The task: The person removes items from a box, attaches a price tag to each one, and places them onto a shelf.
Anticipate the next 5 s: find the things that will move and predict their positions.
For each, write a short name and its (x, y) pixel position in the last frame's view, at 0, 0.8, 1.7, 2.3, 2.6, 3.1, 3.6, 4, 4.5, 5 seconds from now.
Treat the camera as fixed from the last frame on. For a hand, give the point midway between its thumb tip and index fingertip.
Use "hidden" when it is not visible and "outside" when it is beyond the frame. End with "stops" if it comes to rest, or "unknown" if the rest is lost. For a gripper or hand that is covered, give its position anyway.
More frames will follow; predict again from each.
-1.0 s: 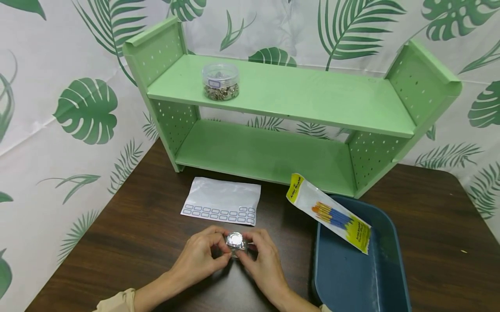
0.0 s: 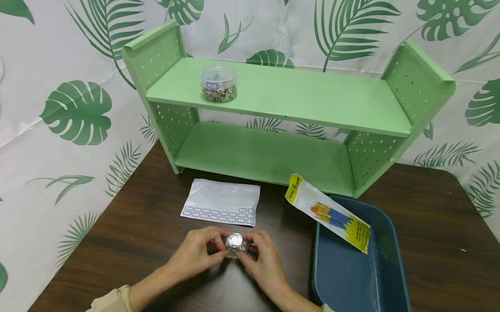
clear glass perfume bottle: (235, 245) (234, 246) (232, 248) (249, 216) (274, 175) (304, 100) (294, 83) (292, 83) stops
left hand: (226, 252) (162, 132) (170, 128) stops
right hand: (240, 246) (239, 247) (237, 249) (257, 215) (285, 174) (315, 95) (305, 74) (302, 74) (299, 73) (298, 72)

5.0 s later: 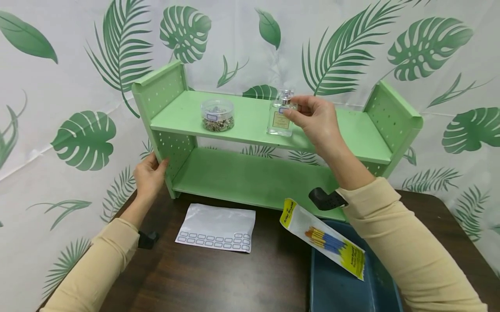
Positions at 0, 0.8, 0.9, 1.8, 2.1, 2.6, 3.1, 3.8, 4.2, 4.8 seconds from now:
left hand: (168, 154) (168, 155) (168, 156) (168, 155) (168, 155) (169, 156) (169, 156) (169, 155) (168, 155) (159, 159)
right hand: (288, 106) (289, 107) (289, 107) (319, 115) (349, 146) (396, 210) (401, 251) (389, 265) stops

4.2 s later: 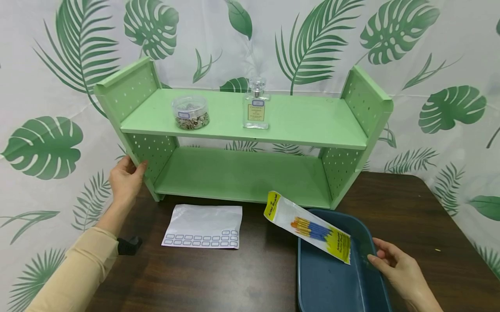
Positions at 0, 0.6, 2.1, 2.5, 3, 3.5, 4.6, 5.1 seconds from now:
yellow pack of paintbrushes: (308, 228) (308, 228) (308, 228) (308, 228) (309, 228) (309, 229) (296, 251) (281, 261)
left hand: (146, 157) (136, 162) (262, 211) (274, 216) (282, 220) (283, 222) (267, 243) (248, 255)

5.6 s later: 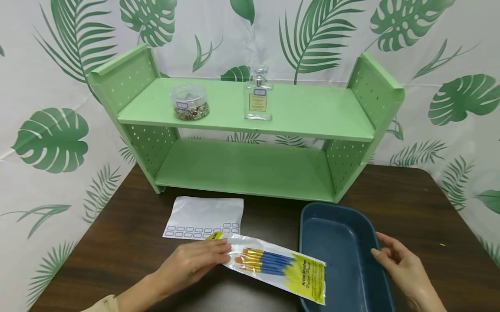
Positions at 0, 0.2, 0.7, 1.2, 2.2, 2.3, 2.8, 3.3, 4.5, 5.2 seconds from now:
yellow pack of paintbrushes: (266, 263) (260, 265) (244, 272) (227, 276) stops
left hand: (228, 260) (222, 265) (209, 279) (200, 288) (174, 208) (173, 207) (177, 209) (178, 211) stops
right hand: (376, 240) (376, 241) (376, 241) (376, 241) (374, 240) (374, 240) (375, 240) (375, 240) (286, 195) (244, 215)

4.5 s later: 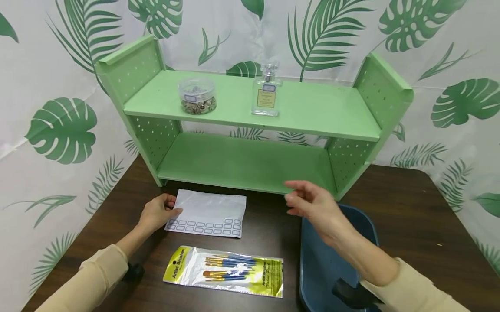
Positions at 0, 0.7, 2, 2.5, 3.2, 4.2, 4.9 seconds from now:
white sheet of price labels: (207, 213) (208, 213) (209, 213) (212, 210) (213, 208) (216, 207) (219, 206)
left hand: (180, 207) (180, 207) (183, 206) (185, 204) (187, 201) (188, 199) (190, 197)
right hand: (290, 192) (246, 211) (241, 215) stops

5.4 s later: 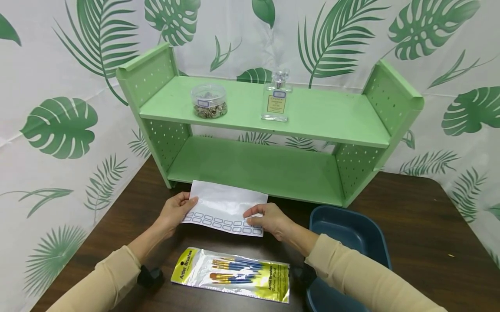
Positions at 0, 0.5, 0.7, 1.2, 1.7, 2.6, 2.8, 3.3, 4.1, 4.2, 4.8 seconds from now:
white sheet of price labels: (227, 208) (225, 205) (225, 205) (226, 204) (223, 206) (223, 204) (225, 210) (220, 212) (217, 218) stops
small blue-bordered price sticker: hidden hidden hidden hidden hidden (251, 214) (254, 212) (258, 212) (263, 217) (263, 218) (261, 225)
left hand: (199, 199) (197, 199) (197, 199) (198, 199) (196, 199) (196, 201) (197, 201) (193, 204) (188, 207) (187, 206) (220, 214)
right hand: (248, 220) (250, 214) (250, 215) (251, 217) (251, 216) (254, 214) (256, 211) (262, 212) (268, 216) (269, 217) (266, 224)

